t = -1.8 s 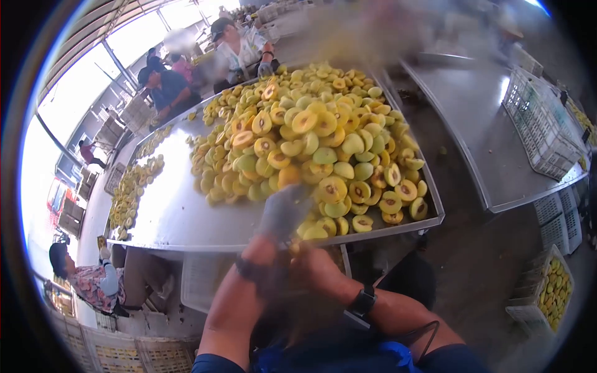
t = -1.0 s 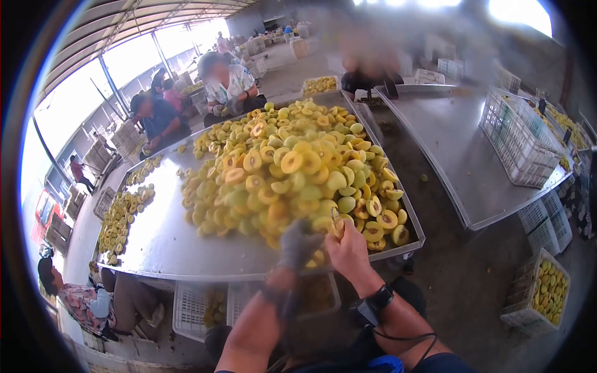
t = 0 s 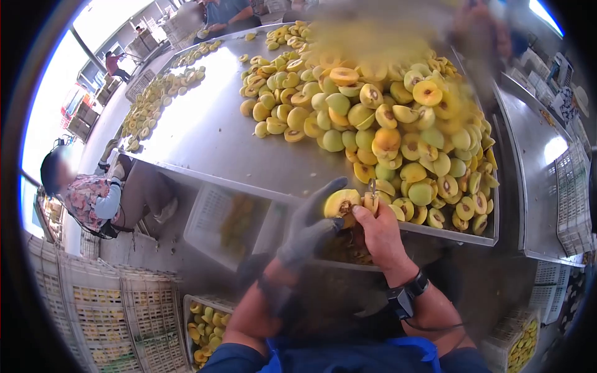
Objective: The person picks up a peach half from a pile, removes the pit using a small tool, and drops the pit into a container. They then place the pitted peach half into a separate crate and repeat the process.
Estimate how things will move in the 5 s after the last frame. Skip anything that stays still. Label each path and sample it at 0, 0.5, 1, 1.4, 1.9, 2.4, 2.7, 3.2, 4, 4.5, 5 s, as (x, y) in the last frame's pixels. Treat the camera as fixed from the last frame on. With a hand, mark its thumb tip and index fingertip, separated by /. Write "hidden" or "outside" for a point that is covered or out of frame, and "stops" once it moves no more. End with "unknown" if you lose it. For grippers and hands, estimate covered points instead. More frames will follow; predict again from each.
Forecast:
small wooden-handled pitting tool: (371, 200) (339, 216) (341, 220) (336, 227) (323, 238) (324, 247) (322, 255) (319, 262) (342, 240) (339, 237) (345, 236)
yellow peach half: (341, 203) (322, 202) (326, 204) (324, 211) (323, 219) (329, 228) (330, 238) (314, 231) hidden hidden hidden
orange peach half: (386, 143) (386, 143) (386, 143) (386, 143) (386, 143) (386, 143) (386, 143) (386, 143) (386, 143) (386, 143) (359, 164)
left hand: (342, 220)/(339, 184) (323, 217)/(320, 182) (327, 216)/(325, 184) (322, 221)/(324, 188) (313, 208)/(317, 203) (323, 217)/(324, 209) (327, 223)/(334, 221) (303, 215)/(319, 214) (331, 233)/(330, 221) (344, 198)/(340, 188) (404, 157)/(399, 134)
right hand: (358, 204)/(354, 204) (339, 228)/(344, 219) (340, 231)/(341, 222) (328, 239)/(318, 228) (313, 247)/(313, 252) (315, 262)/(316, 263) (315, 270)/(323, 274) (311, 276)/(315, 280) (342, 252)/(344, 226) (348, 253)/(349, 230) (339, 258)/(336, 251)

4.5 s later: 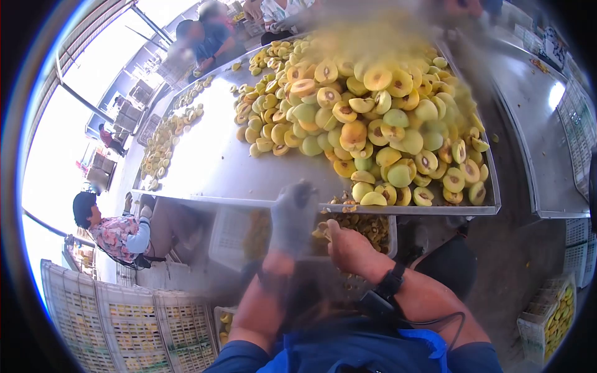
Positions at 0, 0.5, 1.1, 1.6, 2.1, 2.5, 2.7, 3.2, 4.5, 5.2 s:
small wooden-handled pitting tool: (324, 230) (325, 228) (326, 225) (320, 230) (318, 237) (315, 239) (318, 242) (311, 256) (341, 219) (327, 234)
orange peach half: (354, 135) (330, 161) (301, 194) (304, 223) (310, 221) (309, 223) (311, 224) (313, 236) hidden hidden
yellow-green peach half: (362, 191) (362, 191) (362, 191) (362, 191) (362, 191) (362, 191) (362, 191) (362, 191) (313, 188) (311, 224)
left hand: (313, 193)/(309, 186) (368, 144)/(358, 125) (303, 194)/(298, 177) (307, 223)/(303, 208) (301, 221)/(305, 219) (305, 223)/(297, 213) (305, 228)/(300, 216) (301, 226)/(312, 217) (313, 189)/(317, 181) (302, 235)/(306, 206)
right hand: (333, 243)/(332, 222) (331, 250)/(328, 244) (330, 236)/(330, 215) (318, 242)/(323, 233) (312, 248)/(316, 244) (311, 250)/(314, 245) (312, 255)/(313, 253) (311, 273)/(316, 273) (338, 233)/(346, 226) (322, 242)/(320, 241)

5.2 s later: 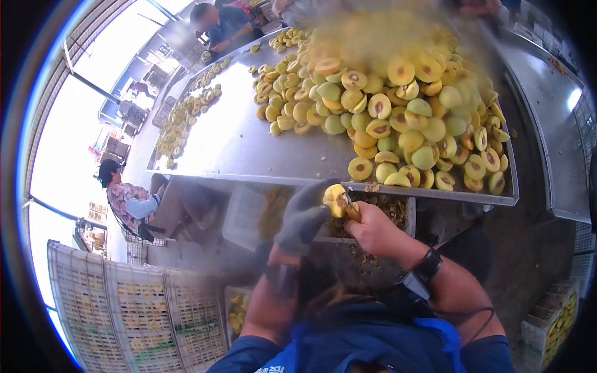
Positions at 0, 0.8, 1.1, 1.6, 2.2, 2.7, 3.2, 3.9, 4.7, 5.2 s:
small wooden-handled pitting tool: (351, 210) (345, 215) (340, 228) (342, 225) (369, 191) (358, 206) (343, 221) (341, 218) (345, 213) (354, 189)
yellow-green peach half: (335, 199) (340, 200) (343, 209) hidden hidden hidden hidden hidden hidden hidden
yellow-green peach half: (360, 169) (360, 169) (360, 169) (360, 169) (362, 161) (354, 188) (347, 202) hidden hidden hidden
orange peach half: hidden hidden hidden hidden hidden hidden hidden hidden (328, 120) (338, 157)
left hand: (325, 210)/(330, 181) (332, 189)/(337, 185) (332, 191)/(343, 191) (283, 172)/(279, 165) (352, 173)/(350, 162) (346, 192)/(345, 184) (337, 194)/(343, 189) (314, 121)/(303, 99) (328, 122)/(319, 104) (333, 161)/(334, 148)
right hand: (345, 218)/(343, 217) (338, 224)/(340, 221) (336, 245)/(343, 250) (338, 236)/(344, 232) (366, 200)/(372, 193) (351, 215)/(346, 210) (340, 241)/(346, 242) (335, 228)/(339, 226) (339, 223)/(345, 217) (350, 199)/(358, 195)

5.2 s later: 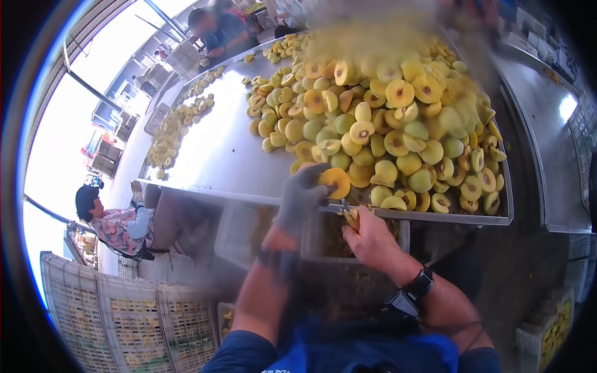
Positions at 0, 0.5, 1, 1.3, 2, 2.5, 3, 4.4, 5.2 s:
small wooden-handled pitting tool: (351, 216) (347, 226) (336, 240) (336, 240) (342, 242) (352, 213) (346, 236) (341, 238) (341, 238)
orange peach half: (334, 183) (339, 212) (334, 222) (330, 216) hidden hidden hidden hidden hidden
yellow peach half: hidden hidden hidden hidden hidden (315, 184) (326, 224) (333, 228) (331, 234)
left hand: (329, 187)/(330, 173) (336, 220)/(331, 199) (330, 231)/(328, 207) (320, 215)/(329, 204) (291, 156)/(280, 146) (306, 192)/(317, 171) (323, 207)/(332, 201) (320, 219)/(326, 208) (316, 226)/(322, 214)
right hand: (346, 227)/(354, 222) (345, 241)/(338, 237) (336, 256)/(333, 255) (339, 256)/(340, 248) (345, 252)/(351, 245) (348, 222)/(358, 217) (346, 246)/(352, 241) (339, 248)/(343, 245) (341, 247)/(349, 242)

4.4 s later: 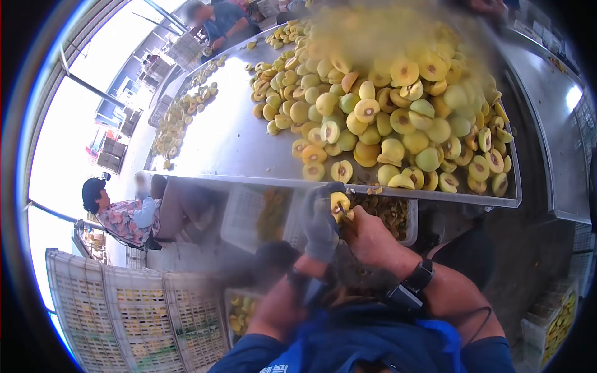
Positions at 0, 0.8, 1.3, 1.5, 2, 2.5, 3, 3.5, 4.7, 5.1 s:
small wooden-handled pitting tool: (348, 216) (348, 217) (350, 219) (345, 221) (343, 225) (341, 233) (350, 215) (351, 211) (350, 194) (355, 195)
yellow peach half: (340, 206) (338, 211) (337, 210) (339, 205) (342, 209) (337, 209) (332, 201) (326, 199) hidden hidden
orange peach half: (313, 155) (313, 155) (313, 155) (313, 155) (313, 155) (313, 155) (313, 155) (313, 155) (317, 159) (343, 183)
left hand: (326, 197)/(333, 186) (322, 203)/(328, 191) (318, 199)/(327, 190) (328, 203)/(331, 190) (323, 190)/(333, 190) (337, 193)/(333, 189) (319, 184)/(325, 180) (314, 182)/(319, 178) (312, 164)/(307, 151) (337, 193)/(332, 178)
right hand: (346, 226)/(350, 224) (348, 226)/(357, 221) (350, 225)/(356, 221) (340, 235)/(337, 237) (338, 231)/(337, 230) (339, 248)/(346, 254) (356, 225)/(358, 216) (359, 221)/(362, 213) (350, 206)/(356, 199) (355, 209)/(358, 199)

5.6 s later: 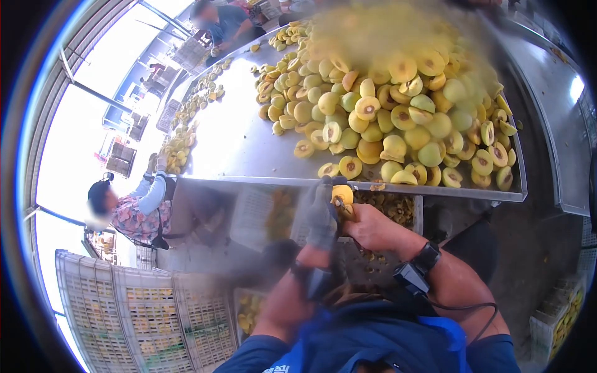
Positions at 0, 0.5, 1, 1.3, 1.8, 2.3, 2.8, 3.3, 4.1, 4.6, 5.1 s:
small wooden-handled pitting tool: (345, 211) (346, 222) (352, 208) (364, 190) (364, 195) (363, 201) (351, 217) (356, 212) (360, 191) (353, 208) (348, 210)
orange peach half: (342, 196) (292, 192) hidden hidden hidden hidden hidden hidden hidden hidden hidden
yellow peach half: (350, 167) (350, 167) (350, 165) (347, 159) (353, 184) (353, 187) (355, 200) hidden hidden hidden hidden
yellow-green peach half: (327, 171) (327, 171) (327, 171) (327, 171) (327, 171) (327, 171) (327, 171) (327, 171) (342, 168) (340, 197) (334, 202)
left hand: (329, 185)/(336, 180) (280, 183)/(284, 176) (346, 164)/(337, 150) (350, 165)/(340, 156) (354, 187)/(344, 184) (353, 188)/(343, 182) (345, 182)/(354, 182) (262, 187)/(259, 184) (341, 176)/(337, 160) (340, 198)/(336, 184) (328, 197)/(331, 187)
right hand: (341, 225)/(339, 226) (341, 237)/(350, 241) (344, 218)/(350, 218) (359, 200)/(364, 198) (364, 207)/(369, 199) (355, 215)/(353, 206) (345, 236)/(351, 237) (349, 228)/(354, 229) (358, 201)/(363, 195) (349, 222)/(352, 219) (342, 228)/(338, 230)

